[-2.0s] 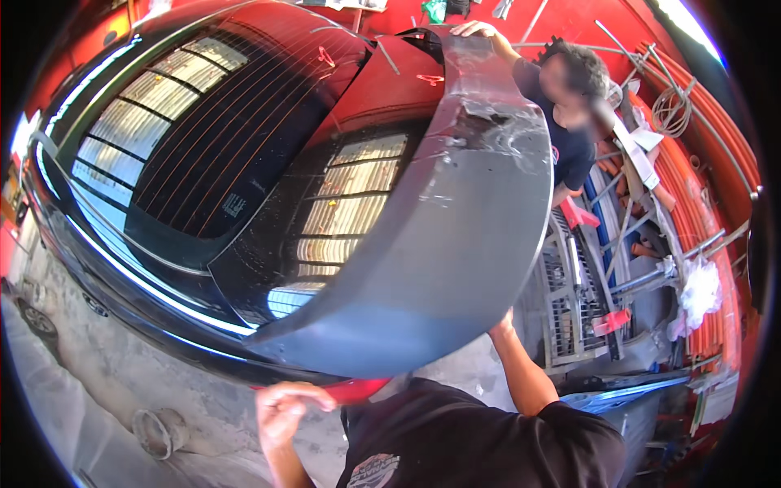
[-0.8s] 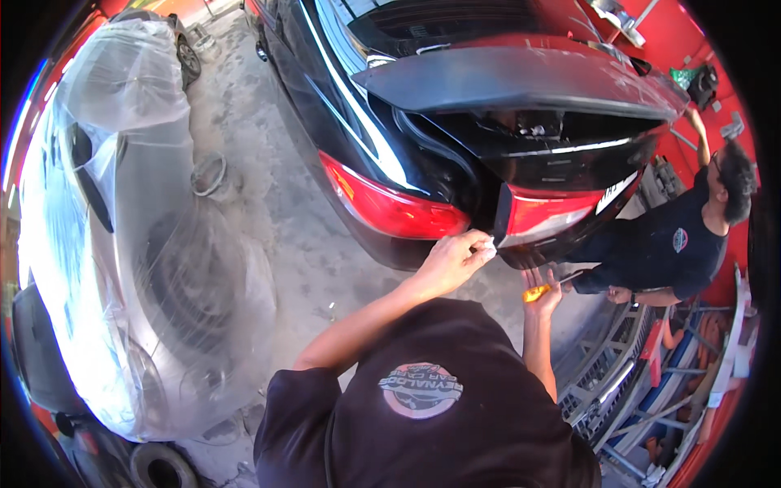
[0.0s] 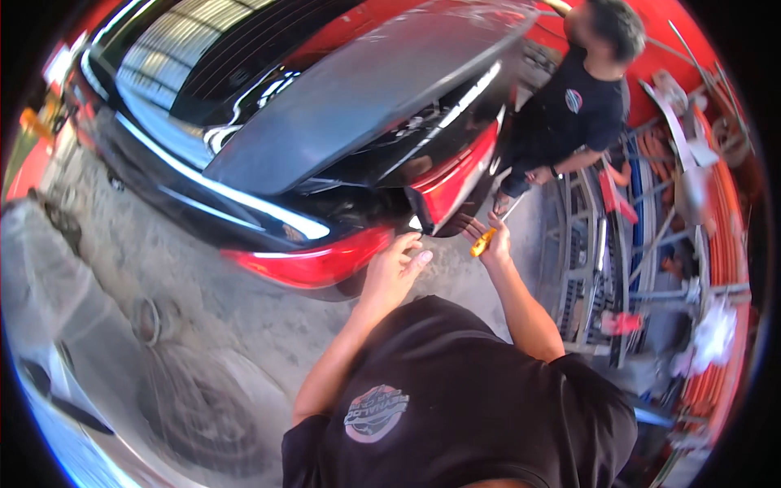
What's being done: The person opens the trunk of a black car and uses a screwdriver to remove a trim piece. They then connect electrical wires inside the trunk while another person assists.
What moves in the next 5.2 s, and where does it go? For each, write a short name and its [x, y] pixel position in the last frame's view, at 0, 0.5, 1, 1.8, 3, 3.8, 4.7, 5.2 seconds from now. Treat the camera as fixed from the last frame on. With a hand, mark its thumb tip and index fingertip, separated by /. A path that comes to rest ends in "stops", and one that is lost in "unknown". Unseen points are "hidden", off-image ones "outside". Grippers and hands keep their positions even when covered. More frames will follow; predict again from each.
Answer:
black car trunk lid with spoiler: [409, 132] [402, 113] [401, 110] [386, 133] [386, 133] [387, 129] [436, 8] outside
yellow-handled screwdriver: [493, 232] [484, 231] [469, 234] [455, 234] [458, 236] [502, 265] [496, 270] [474, 263]
left hand: [428, 254]/[418, 238] [470, 211]/[476, 152] [360, 259]/[337, 248] [426, 244]/[415, 244] [403, 244]/[395, 246] [399, 240]/[390, 244] [441, 194]/[442, 223] outside
right hand: [491, 219]/[488, 212] [483, 221]/[477, 212] [469, 228]/[460, 216] [454, 225]/[447, 215] [456, 236]/[450, 225] [497, 267]/[491, 259] [495, 278]/[490, 274] [475, 280]/[469, 274]

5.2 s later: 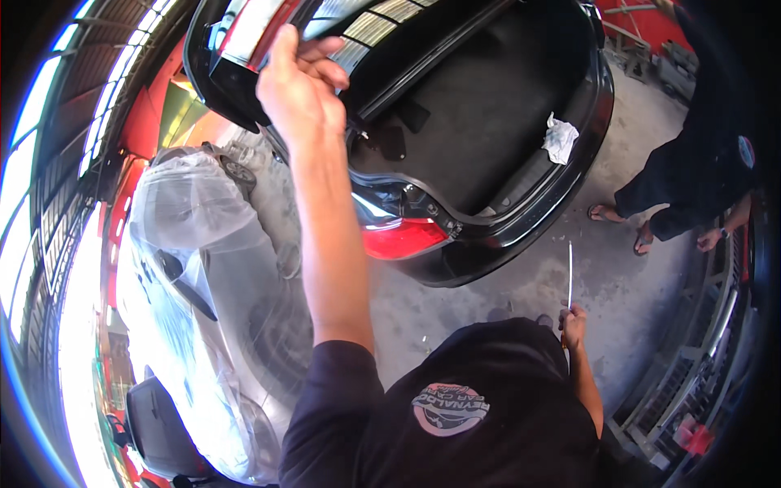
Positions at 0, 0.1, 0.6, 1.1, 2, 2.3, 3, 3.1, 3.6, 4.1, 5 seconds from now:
black car trunk lid with spoiler: [238, 43] [226, 34] [248, 40] [271, 10] outside outside hidden hidden hidden hidden hidden
yellow-handled screwdriver: [570, 293] [565, 292] [567, 295] [610, 397] [608, 349] [608, 356] [550, 447] outside outside outside outside
left hand: [283, 30]/[307, 31] [252, 17]/[270, 18] [243, 17]/[254, 19] unknown
right hand: [564, 311]/[561, 303] [561, 313]/[559, 304] [555, 309]/[554, 304] [613, 391]/[608, 390] [612, 358]/[600, 349] [597, 370]/[604, 360] [530, 449]/[529, 441] [506, 480]/[510, 472] outside outside outside

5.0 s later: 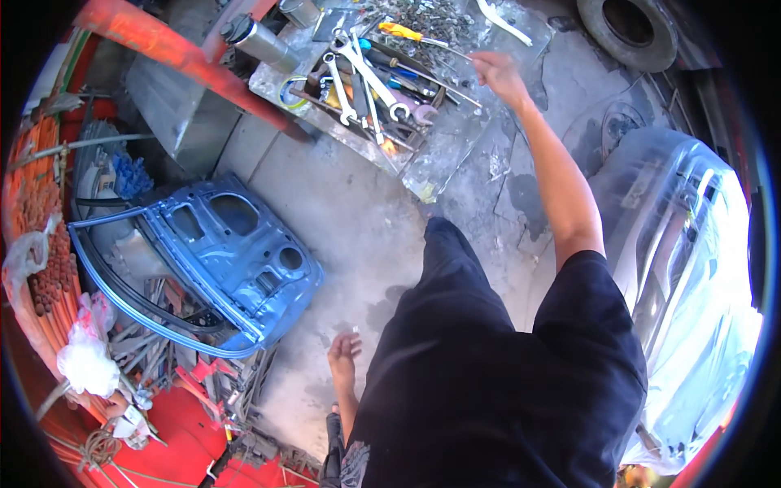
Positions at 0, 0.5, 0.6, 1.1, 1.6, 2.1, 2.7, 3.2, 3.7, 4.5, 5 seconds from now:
yellow-handled screwdriver: [422, 39] [396, 56] [391, 52] [391, 52] hidden hidden hidden hidden hidden hidden hidden
small metal cutter blade: hidden hidden hidden [418, 66] [336, 412] [379, 456] outside outside outside outside outside
left hand: [347, 339]/[350, 332] [359, 347]/[359, 339] [360, 349]/[360, 342] [376, 343]/[375, 337] [351, 421]/[345, 409] [377, 454]/[383, 448] outside/[414, 486] outside outside outside outside
right hand: [474, 63]/[467, 59] [440, 80]/[435, 73] [436, 73]/[433, 65] [422, 69]/[429, 68] [334, 411]/[342, 406] [383, 455]/[377, 456] [380, 486]/[385, 487] outside outside outside outside

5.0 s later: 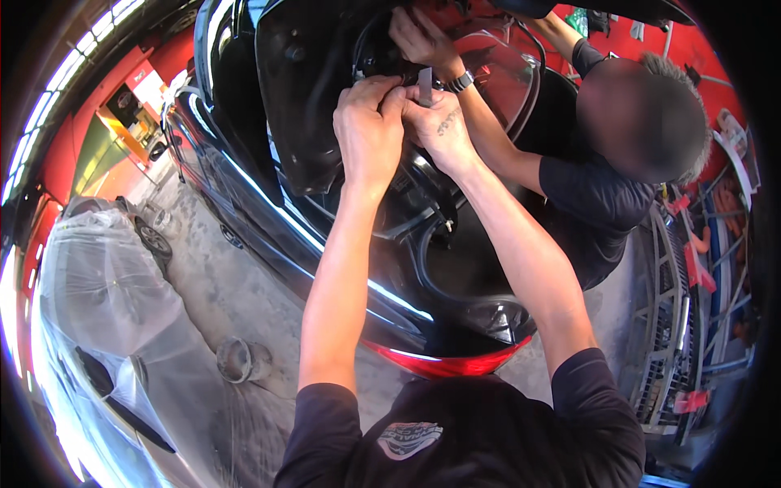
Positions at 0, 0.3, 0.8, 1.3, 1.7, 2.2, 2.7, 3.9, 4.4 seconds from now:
small metal cutter blade: [425, 88] [465, 97] [464, 95] [475, 94] [462, 94] [459, 94] [434, 108] [406, 110] [402, 107]
thin red and black electrical wire: [404, 85] [411, 92] [411, 100] [409, 92] [410, 95] [418, 103] [411, 95] [406, 95] [404, 94]
left hand: [398, 93]/[390, 80] [400, 98]/[397, 91] [400, 102]/[402, 97] [402, 100]/[403, 97] [402, 103]/[404, 94] [410, 108]/[409, 99] [405, 102]/[405, 95] [400, 108]/[403, 100] [398, 110]/[401, 106]
right hand: [392, 100]/[389, 106] [417, 101]/[413, 92] [423, 100]/[416, 101] [435, 93]/[423, 96] [428, 99]/[419, 104] [437, 102]/[430, 111] [441, 122]/[436, 104] [412, 126]/[413, 105] [407, 122]/[411, 105]

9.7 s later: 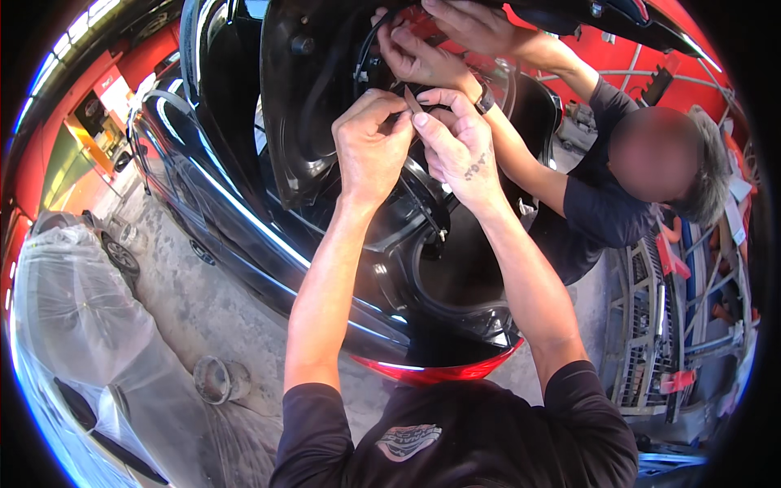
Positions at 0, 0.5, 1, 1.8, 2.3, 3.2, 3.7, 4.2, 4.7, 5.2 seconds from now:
small metal cutter blade: [412, 102] [412, 120] [421, 110] [435, 119] [419, 116] [419, 118] [417, 110] stops
right hand: [418, 119]/[420, 104] [426, 127]/[427, 106] [425, 125]/[437, 110] [436, 139]/[438, 109] [421, 135]/[420, 105] [424, 134]/[421, 111] [422, 125]/[422, 104] stops

